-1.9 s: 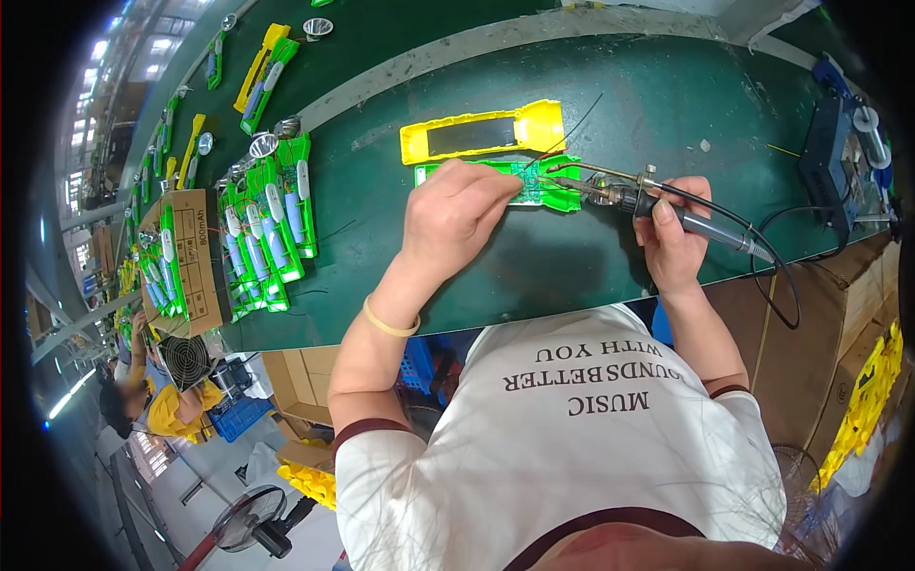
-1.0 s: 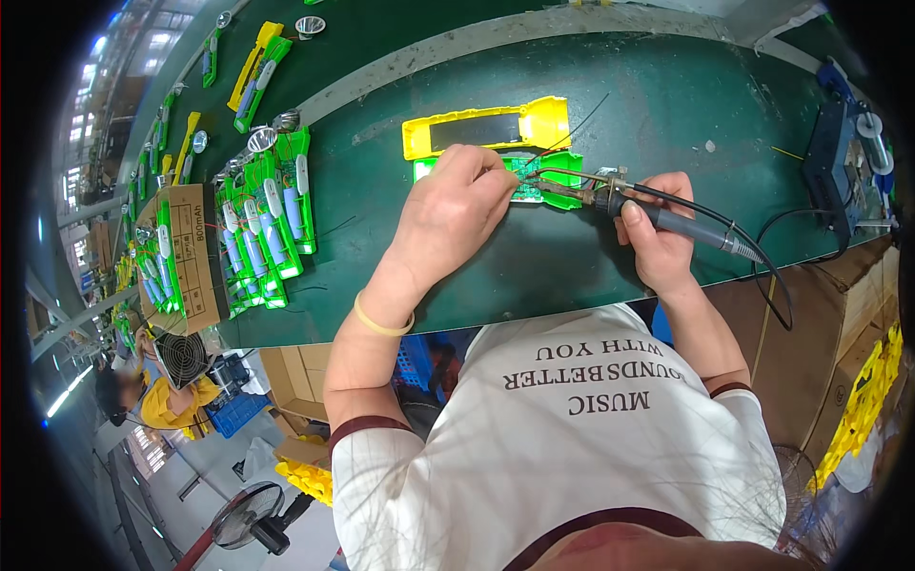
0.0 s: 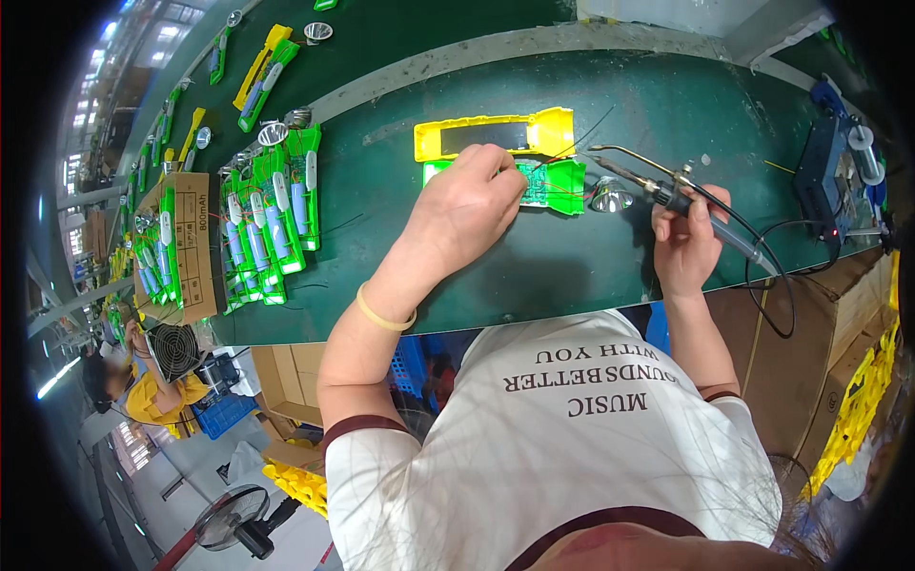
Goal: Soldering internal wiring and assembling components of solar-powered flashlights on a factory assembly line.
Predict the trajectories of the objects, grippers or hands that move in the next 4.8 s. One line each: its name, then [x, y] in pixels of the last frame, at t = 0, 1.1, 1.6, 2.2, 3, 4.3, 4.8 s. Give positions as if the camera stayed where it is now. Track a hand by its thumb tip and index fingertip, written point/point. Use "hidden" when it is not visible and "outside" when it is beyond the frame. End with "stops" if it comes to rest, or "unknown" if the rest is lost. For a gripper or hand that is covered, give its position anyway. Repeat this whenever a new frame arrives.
soldering iron: [683, 204] [712, 157] [698, 158] [648, 188] [660, 234] [659, 191] [659, 191]
green flashlight body: [512, 184] [472, 179] [490, 208] [492, 213] [491, 220] stops
yellow solar panel cover: [493, 136] [490, 134] [529, 169] [532, 179] [531, 183] stops
left hand: [514, 193]/[516, 187] [529, 162]/[530, 153] [539, 209]/[560, 188] [546, 208]/[553, 199] [532, 195]/[533, 193] [540, 206]/[542, 200] [526, 216]/[525, 214]
right hand: [698, 203]/[692, 194] [721, 146]/[715, 149] [705, 152]/[701, 148] [645, 188]/[646, 175] [645, 229]/[663, 219] [650, 185]/[655, 176] [654, 190]/[661, 180]

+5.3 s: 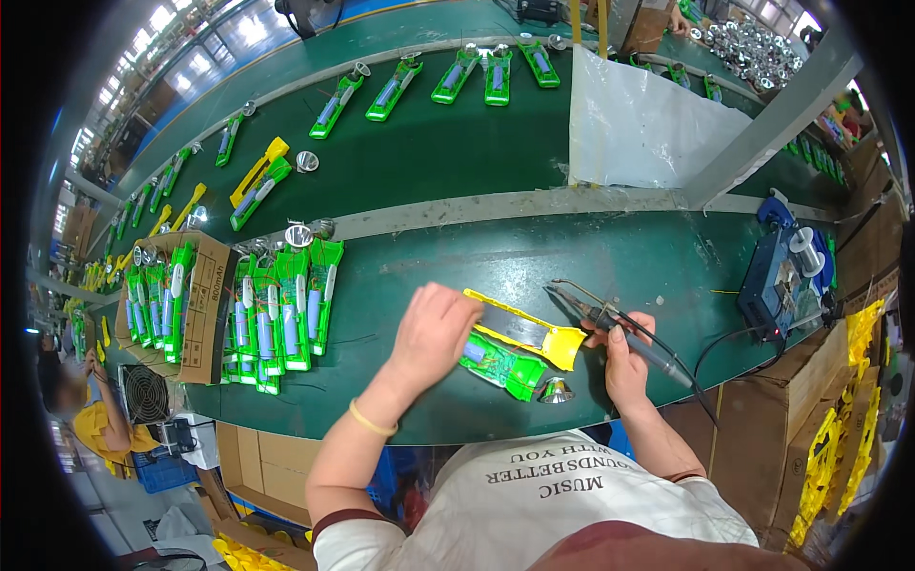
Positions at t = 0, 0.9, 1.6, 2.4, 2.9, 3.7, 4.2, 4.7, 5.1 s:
soldering iron: [622, 331] [570, 350] [574, 339] [630, 332] [627, 334] [632, 325] [636, 323] [654, 305] [656, 298]
green flashlight body: [489, 360] [485, 362] [485, 362] [485, 362] [474, 357] [426, 161] [409, 156] stops
yellow solar panel cover: [520, 327] [508, 326] [507, 327] [523, 335] [511, 335] [431, 144] [420, 131] stops
green flashlight body: [455, 76] hidden hidden hidden hidden hidden [433, 68] [460, 218] [507, 356]
left hand: [476, 318]/[474, 312] [470, 321]/[469, 317] [468, 320]/[469, 317] [468, 320]/[470, 318] [470, 310]/[473, 300] [407, 182]/[391, 149] [438, 97]/[410, 84] [426, 243]/[424, 232] [396, 417]/[369, 400]
right hand: [614, 330]/[621, 322] [552, 348]/[569, 338] [551, 336]/[569, 328] [629, 325]/[632, 318] [625, 329]/[627, 317] [640, 320]/[637, 311] [641, 320]/[642, 313] [663, 306]/[647, 300] [666, 298]/[635, 301]

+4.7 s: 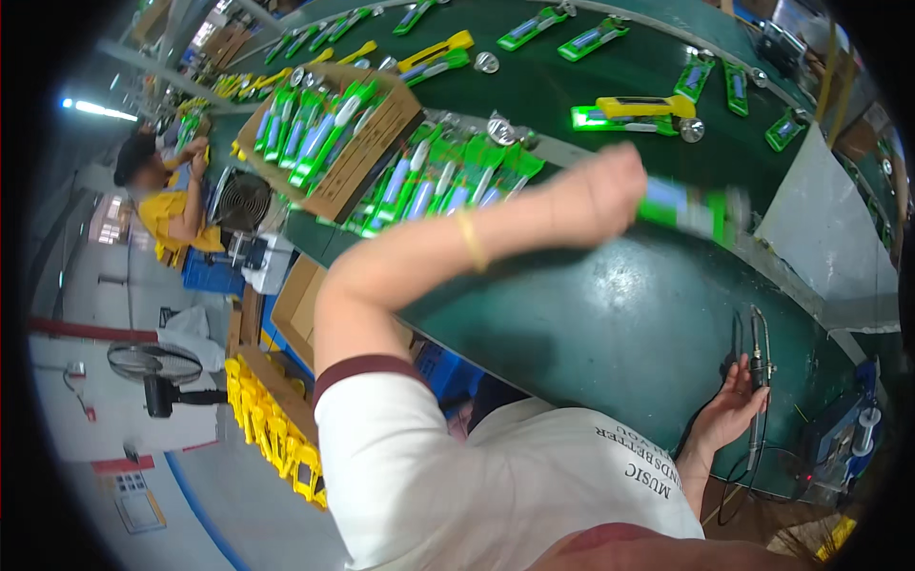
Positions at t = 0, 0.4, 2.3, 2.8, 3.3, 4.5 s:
green flashlight body: [675, 207] [645, 353] stops
shallow cardboard tray: [303, 307] [303, 307] [284, 302] [439, 368] [864, 432] hidden
left hand: [630, 208]/[634, 198] [510, 347]/[502, 320] [270, 345]/[269, 345] [385, 128]/[400, 101] [885, 336]/[888, 325] [164, 333]/[161, 325]
right hand: [764, 392]/[756, 377] [769, 387]/[747, 371] [769, 383]/[746, 371] [752, 371]/[747, 361] [747, 365]/[745, 351] [772, 385]/[753, 370]

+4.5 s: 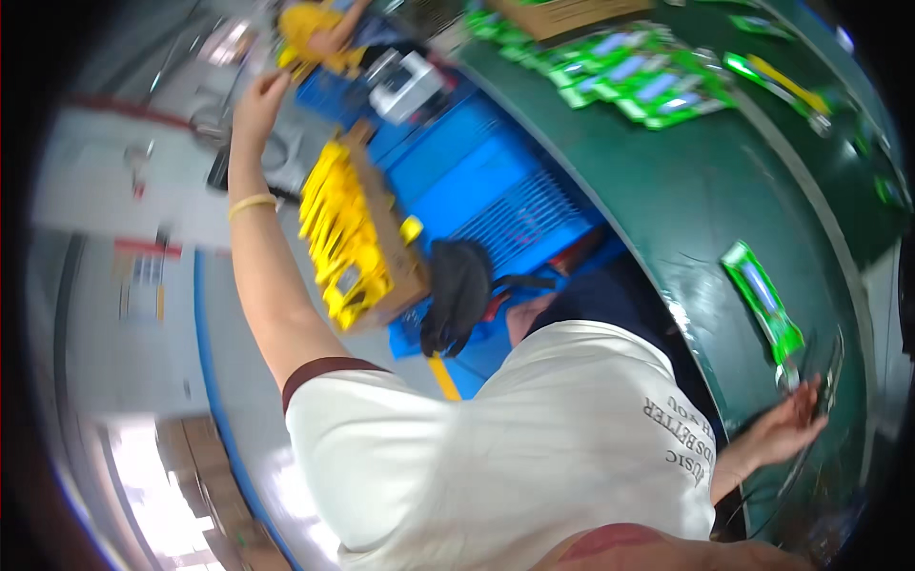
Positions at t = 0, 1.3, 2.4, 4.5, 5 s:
shallow cardboard tray: [365, 231] [363, 243] hidden hidden outside
bunch of yellow covers: [340, 236] [348, 234] hidden [854, 375] [854, 375]
left hand: [285, 78]/[283, 76] [305, 274]/[325, 260] unknown

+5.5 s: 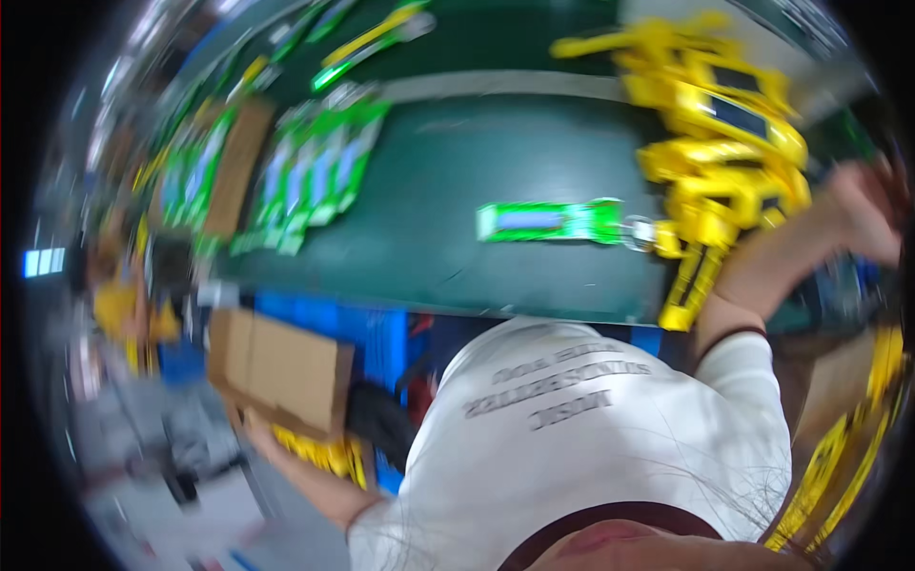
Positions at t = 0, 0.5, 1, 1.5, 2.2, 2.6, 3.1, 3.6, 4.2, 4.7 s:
soldering iron: hidden hidden [826, 360] [818, 375] [812, 347] [791, 336] [793, 306] [785, 271] [700, 207] [645, 177]
green flashlight body: [549, 221] [549, 221] [549, 221] [549, 221] [549, 221] [549, 221] [549, 221] [549, 221] [566, 220] [465, 215]
shallow cardboard tray: [280, 371] [290, 300] stops
yellow solar panel cover: [600, 44] [600, 44] outside [713, 29] [715, 37] [737, 51] hidden hidden hidden hidden
yellow solar panel cover: [695, 271] [695, 271] [695, 271] [695, 271] [695, 271] [695, 271] [677, 229] [550, 117] [542, 129] [473, 161]
yellow solar panel cover: hidden hidden hidden hidden hidden hidden hidden [670, 172] [670, 172] [595, 162]
left hand: [246, 401]/[241, 398] [572, 69]/[592, 17] outside [798, 226]/[811, 211] [695, 25]/[704, 18] [721, 165]/[730, 157] [640, 314]/[656, 294] [486, 156]/[516, 159] [532, 239]/[537, 191] [415, 215]/[415, 170]

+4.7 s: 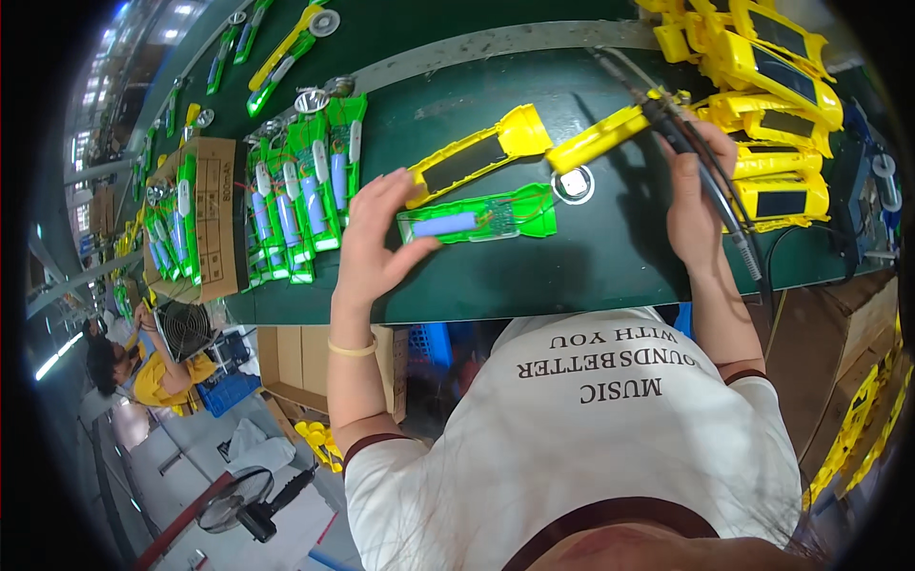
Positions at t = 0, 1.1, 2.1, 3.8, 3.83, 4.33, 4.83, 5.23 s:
soldering iron: [686, 150] [660, 210] [644, 211] [649, 215] [649, 215] [710, 185] [706, 193] [675, 210]
green flashlight body: [478, 218] [508, 193] [505, 191] [506, 188] [506, 188] [500, 196] [512, 188] [505, 228]
yellow solar panel cover: [472, 157] [501, 146] [501, 146] [501, 146] [501, 146] [501, 146] [510, 142] [524, 183]
yellow solar panel cover: [618, 130] [640, 129] stops
left hand: [421, 235]/[405, 185] [510, 210]/[513, 197] [503, 206]/[502, 199] [506, 213]/[516, 204] [505, 213]/[516, 204] [571, 170]/[571, 140] [519, 154]/[517, 149] [530, 197]/[535, 190]
right hand: [679, 157]/[690, 125] [654, 209]/[664, 192] [633, 212]/[650, 195] [633, 214]/[651, 201] [635, 214]/[652, 201] [720, 190]/[714, 172] [716, 193]/[711, 178] [657, 207]/[675, 194]

